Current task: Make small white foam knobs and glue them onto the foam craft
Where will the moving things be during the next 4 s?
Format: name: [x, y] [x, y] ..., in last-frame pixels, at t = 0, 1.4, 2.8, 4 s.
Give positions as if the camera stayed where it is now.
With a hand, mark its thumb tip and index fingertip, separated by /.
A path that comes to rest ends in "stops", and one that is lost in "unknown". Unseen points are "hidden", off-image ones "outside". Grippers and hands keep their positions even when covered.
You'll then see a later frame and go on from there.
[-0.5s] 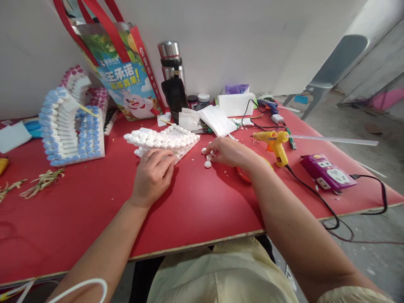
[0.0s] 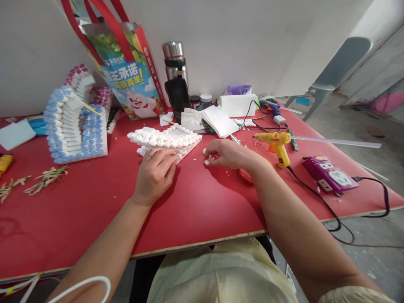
small white foam knob: [207, 162] [216, 155] [187, 157] hidden
left hand: [175, 162]/[180, 160] [178, 162]/[184, 159] [189, 157]/[187, 165] [168, 149]/[170, 154]
right hand: [212, 163]/[208, 164] [218, 159]/[220, 156] [191, 164]/[189, 159] [190, 150]/[191, 151]

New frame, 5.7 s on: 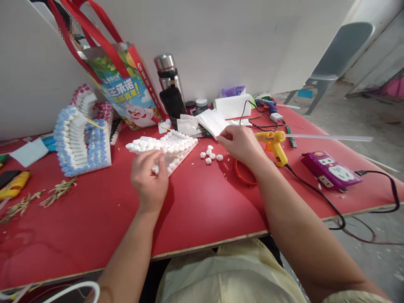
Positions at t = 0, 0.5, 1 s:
white foam craft: [163, 149] [164, 152] [178, 161]
left hand: [161, 159]/[162, 152] [120, 138]/[139, 146] [140, 159]/[153, 162]

